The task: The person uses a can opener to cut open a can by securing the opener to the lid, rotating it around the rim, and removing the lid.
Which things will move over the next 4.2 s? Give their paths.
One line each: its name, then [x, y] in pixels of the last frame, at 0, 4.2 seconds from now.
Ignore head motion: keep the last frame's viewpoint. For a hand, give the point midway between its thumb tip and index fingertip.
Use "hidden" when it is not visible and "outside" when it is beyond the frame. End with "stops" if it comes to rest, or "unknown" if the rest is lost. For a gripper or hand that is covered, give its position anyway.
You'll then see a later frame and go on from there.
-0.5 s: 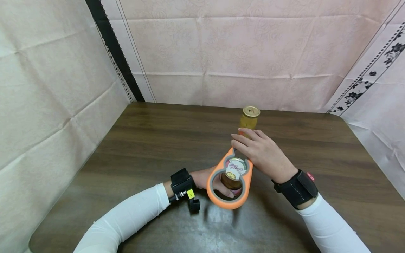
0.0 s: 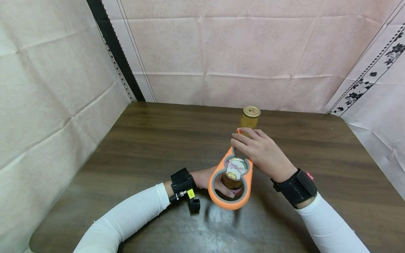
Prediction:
right hand: [238, 145] [225, 145]

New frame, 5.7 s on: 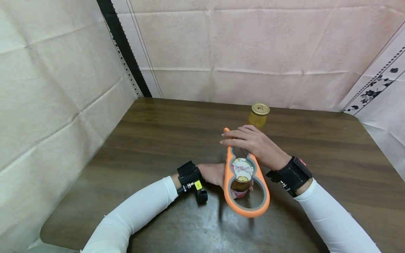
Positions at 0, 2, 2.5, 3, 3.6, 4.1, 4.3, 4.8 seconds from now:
orange and gray jar opener: [244, 176] [242, 171] [237, 166] [234, 159] [231, 147] [230, 141] stops
white jar lid with printed top: [243, 169] [242, 167] [239, 162] [236, 158] [233, 151] [232, 146] stops
left hand: [245, 185] [253, 178] [245, 188] [242, 190] stops
right hand: [228, 146] [234, 152] [236, 149] stops

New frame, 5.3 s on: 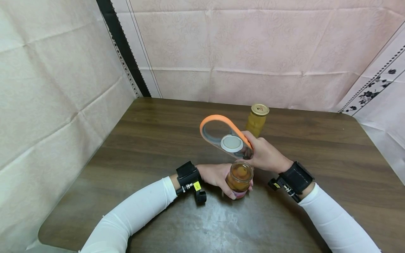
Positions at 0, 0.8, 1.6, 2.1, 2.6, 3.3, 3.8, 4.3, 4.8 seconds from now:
orange and gray jar opener: [230, 140] [235, 138] [237, 137] [241, 140] [244, 139] [246, 142] [244, 147] [247, 150] [249, 149]
small glass jar of brown fruit: [239, 179] [238, 179] [237, 180] [235, 178] [233, 177] [230, 175] stops
white jar lid with printed top: [232, 143] [238, 140] [240, 140] [244, 142] [247, 141] [248, 144] [246, 149] [249, 152] [251, 150]
left hand: [242, 191] [242, 191] [241, 191] [239, 191] [237, 189] [235, 188] [232, 186] stops
right hand: [235, 150] [241, 147] [242, 150] [246, 152] [248, 152] [256, 147] [257, 151] [258, 150] [260, 148]

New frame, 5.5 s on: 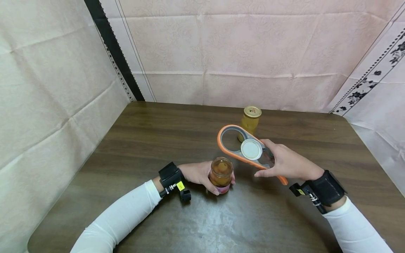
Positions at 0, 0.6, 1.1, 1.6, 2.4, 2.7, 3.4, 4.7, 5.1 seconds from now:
orange and gray jar opener: [249, 149] [253, 147] [254, 148] [257, 149] [255, 153] [253, 154] [250, 159] [242, 165] [240, 168]
small glass jar of brown fruit: [221, 174] [217, 169] [214, 165] [212, 161] [210, 155] [209, 152] [208, 146] [207, 138] [205, 135]
white jar lid with printed top: [251, 149] [256, 146] [256, 147] [260, 149] [257, 153] [255, 155] [252, 159] [243, 164] [240, 167]
left hand: [225, 187] [222, 180] [220, 176] [218, 171] [216, 163] [215, 159] [214, 152] [210, 141] [208, 137]
right hand: [254, 157] [258, 154] [262, 154] [266, 154] [264, 159] [263, 160] [259, 163] [253, 171] [257, 178]

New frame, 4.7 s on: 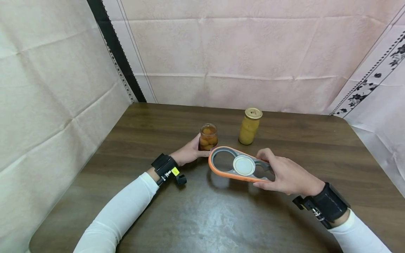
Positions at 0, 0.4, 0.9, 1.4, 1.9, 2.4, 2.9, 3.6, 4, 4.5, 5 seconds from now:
orange and gray jar opener: [243, 166] [241, 169] [238, 169] [236, 170] [233, 176] [232, 179] [232, 179] [228, 180] [228, 179] [227, 177] [230, 171]
small glass jar of brown fruit: [208, 139] [206, 136] [205, 135] [206, 134] stops
white jar lid with printed top: [244, 165] [241, 168] [239, 168] [237, 168] [233, 175] [232, 179] [232, 178] [228, 180] [228, 179] [225, 176] [225, 176]
left hand: [211, 142] [210, 138] [209, 137] [209, 135] stops
right hand: [254, 171] [257, 179] [260, 176] [255, 179] [253, 185] [251, 188] [251, 188] [246, 189] [246, 188] [246, 186] [249, 183]

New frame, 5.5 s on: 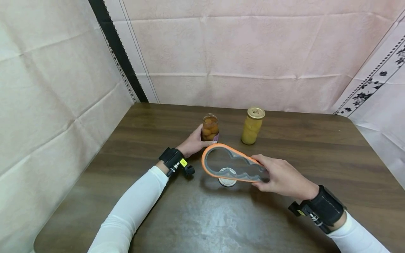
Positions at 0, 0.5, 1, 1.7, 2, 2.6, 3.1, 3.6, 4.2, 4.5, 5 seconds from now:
orange and gray jar opener: [235, 165] [237, 167] [240, 171] [247, 184] [249, 183] [256, 179] [259, 179] [260, 177] stops
left hand: [213, 133] [213, 131] [213, 130] [205, 129] [201, 129] [231, 147] [237, 147] [240, 137] [247, 131] [250, 129] [254, 130]
right hand: [250, 172] [253, 175] [257, 177] [257, 171] [258, 173] [264, 170] [267, 170] [268, 169] [271, 169] stops

